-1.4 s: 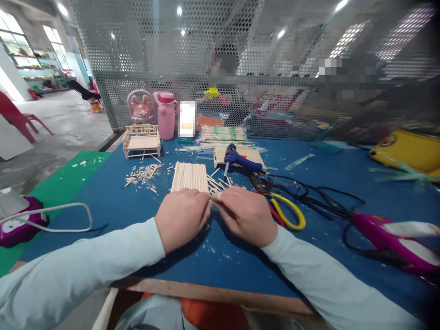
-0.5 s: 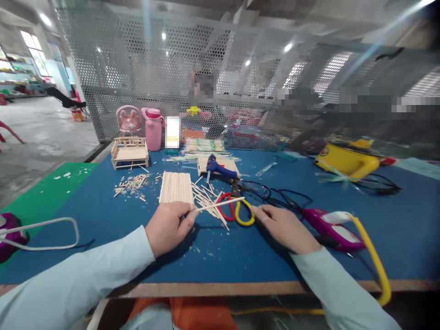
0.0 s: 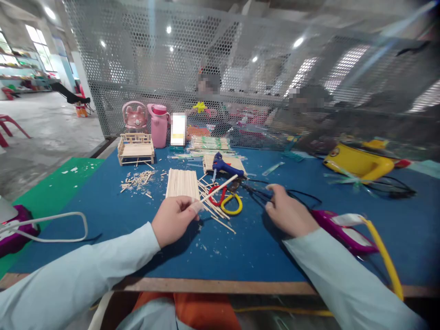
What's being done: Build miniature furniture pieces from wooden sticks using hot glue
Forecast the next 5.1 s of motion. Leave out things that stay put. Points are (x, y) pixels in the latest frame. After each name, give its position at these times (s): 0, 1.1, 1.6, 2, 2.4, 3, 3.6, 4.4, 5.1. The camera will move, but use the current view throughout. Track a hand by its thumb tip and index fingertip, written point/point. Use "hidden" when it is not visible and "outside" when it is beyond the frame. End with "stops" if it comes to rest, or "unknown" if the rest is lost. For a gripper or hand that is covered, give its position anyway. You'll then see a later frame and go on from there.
wooden stick: (217, 189) (202, 166) (216, 175) (214, 179) (212, 184) (211, 220) (211, 219) (205, 204) (185, 198)
dark-handled cutting pliers: (260, 194) (244, 191) (220, 205) (218, 207) (211, 212) (251, 215) (268, 224) (260, 207) (260, 207)
left hand: (202, 203)/(197, 219) (197, 184)/(193, 197) (203, 194)/(195, 211) (208, 203)/(207, 210) (205, 201)/(199, 224) (214, 229)/(219, 233) (209, 225)/(209, 234) (208, 214)/(195, 215) (173, 201)/(172, 200)
right hand: (269, 203)/(266, 190) (234, 205)/(227, 179) (226, 221)/(207, 194) (233, 224)/(204, 199) (227, 226)/(207, 198) (267, 230)/(239, 220) (278, 237)/(267, 213) (211, 207)/(211, 213) (201, 201)/(200, 206)

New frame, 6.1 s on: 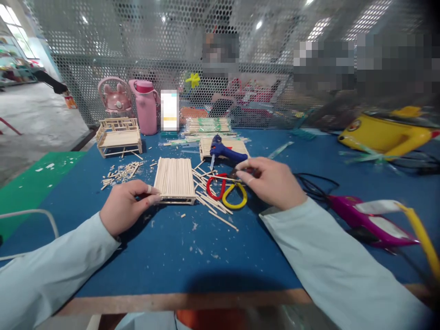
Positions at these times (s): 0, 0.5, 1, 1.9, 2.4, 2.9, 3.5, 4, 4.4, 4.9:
wooden stick: (223, 178) (182, 211) (181, 205) stops
wooden stick: hidden hidden hidden hidden (209, 183) (174, 192) (174, 194) (177, 194) (176, 190) (193, 189)
left hand: (160, 196)/(159, 197) (161, 194)/(160, 194) (161, 195)/(160, 195) (162, 195)/(161, 195) (162, 195)/(161, 195) (160, 201)/(161, 185) (160, 194)/(160, 195) (160, 195)/(159, 196) (157, 195)/(152, 183) (195, 194)/(189, 200)
right hand: (236, 172)/(234, 172) (196, 213)/(197, 217) (224, 199)/(222, 194) (225, 210)/(230, 219) (220, 188)/(224, 196) (195, 192)/(188, 197) (195, 194)/(189, 198) (198, 196)/(195, 199) (198, 191)/(198, 196) (200, 193)/(197, 194)

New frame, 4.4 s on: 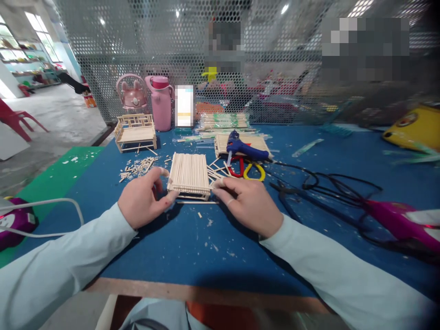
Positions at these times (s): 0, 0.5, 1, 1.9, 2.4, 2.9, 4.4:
wooden stick: (191, 187) (210, 186) (214, 196) (238, 222) (194, 170) (200, 173) (195, 176)
dark-handled cutting pliers: (291, 195) (291, 195) (279, 188) (253, 171) (237, 161) (220, 178) (212, 182)
left hand: (173, 191)/(167, 179) (212, 191)/(205, 198) (213, 200)/(205, 215) (242, 224)/(242, 238) (193, 164)/(200, 180) (202, 173)/(208, 183) (195, 171)/(190, 195)
right hand: (214, 189)/(214, 194) (217, 191)/(214, 192) (243, 192)/(252, 182) (247, 210)/(240, 193) (243, 186)/(224, 150) (240, 198)/(210, 168) (226, 196)/(209, 168)

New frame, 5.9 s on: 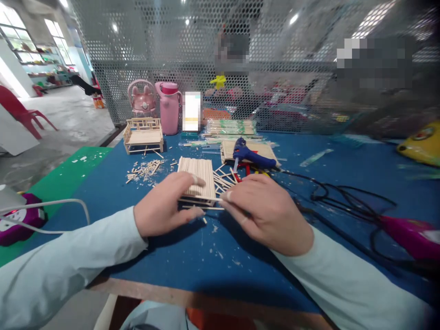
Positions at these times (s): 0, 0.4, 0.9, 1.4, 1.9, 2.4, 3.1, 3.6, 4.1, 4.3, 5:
wooden stick: (206, 198) (198, 194) (199, 195) (201, 197) (202, 197) (198, 198) (201, 198) (201, 193) (216, 198) (212, 200) (208, 197)
left hand: (201, 209)/(203, 191) (181, 196)/(179, 189) (185, 194)/(184, 193) (184, 197)/(187, 196) (186, 196)/(186, 196) (183, 200)/(182, 196) (184, 197)/(183, 198) (182, 197)/(182, 185) (219, 202)/(213, 216) (217, 201)/(208, 219) (219, 199)/(220, 210)
right hand: (223, 200)/(227, 208) (217, 197)/(216, 199) (218, 198)/(214, 197) (218, 198)/(217, 199) (224, 201)/(218, 192) (215, 197)/(211, 199) (244, 192)/(229, 182) (221, 192)/(220, 196) (238, 190)/(233, 178) (284, 193)/(290, 192) (257, 183)/(254, 185)

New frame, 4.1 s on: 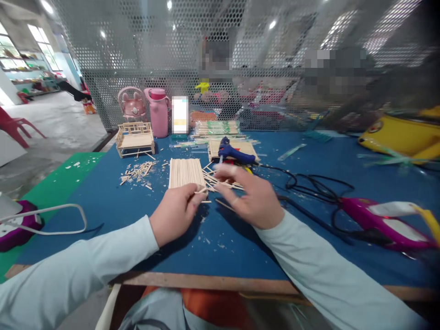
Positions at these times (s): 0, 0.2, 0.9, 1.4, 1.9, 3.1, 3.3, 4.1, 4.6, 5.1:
wooden stick: (202, 191) (198, 192) (195, 190) (201, 193) (200, 192) (201, 197) (201, 197) (196, 190) (209, 202) (189, 187)
red and yellow scissors: (241, 169) (241, 169) (234, 171) (244, 184) (268, 197) (228, 226) (229, 226) (261, 215) (244, 189) (252, 187)
left hand: (204, 194)/(201, 207) (203, 193)/(195, 209) (203, 190)/(206, 201) (203, 193)/(206, 206) (203, 192)/(203, 207) (200, 202)/(202, 216) (201, 202)/(203, 218) (193, 194)/(204, 203) (196, 203)/(204, 188) (163, 168)/(168, 168)
right hand: (220, 182)/(215, 172) (261, 183)/(266, 183) (239, 176)/(237, 179) (246, 189)/(249, 184) (254, 209)/(256, 187) (212, 229)/(210, 209) (218, 227)/(209, 212) (253, 212)/(262, 203) (239, 186)/(243, 191) (208, 187)/(205, 190)

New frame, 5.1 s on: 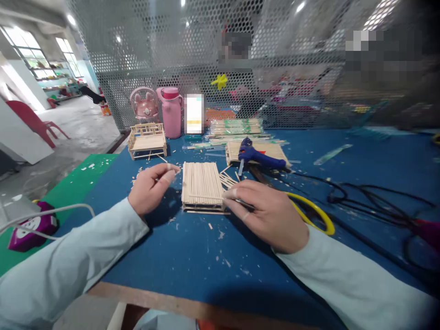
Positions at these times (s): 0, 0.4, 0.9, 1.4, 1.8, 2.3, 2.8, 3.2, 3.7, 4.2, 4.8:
wooden stick: (205, 197) (203, 200) (210, 192) (207, 196) (210, 190) (216, 185) (250, 204) (251, 197) (284, 225) (249, 223) (273, 234)
left hand: (176, 174)/(181, 174) (186, 205)/(189, 196) (192, 206)/(193, 196) (202, 232)/(202, 238) (157, 166)/(153, 184) (179, 182)/(175, 160) (214, 234)/(226, 205) (205, 213)/(218, 213) (181, 185)/(193, 185) (206, 221)/(219, 209) (202, 209)/(216, 213)
right hand: (228, 198)/(223, 201) (219, 203)/(217, 206) (227, 193)/(225, 198) (224, 198)/(224, 204) (226, 194)/(225, 200) (231, 191)/(229, 196) (215, 207)/(215, 218) (214, 215)/(225, 227) (228, 240)/(251, 242) (210, 218)/(224, 235) (221, 219)/(240, 240)

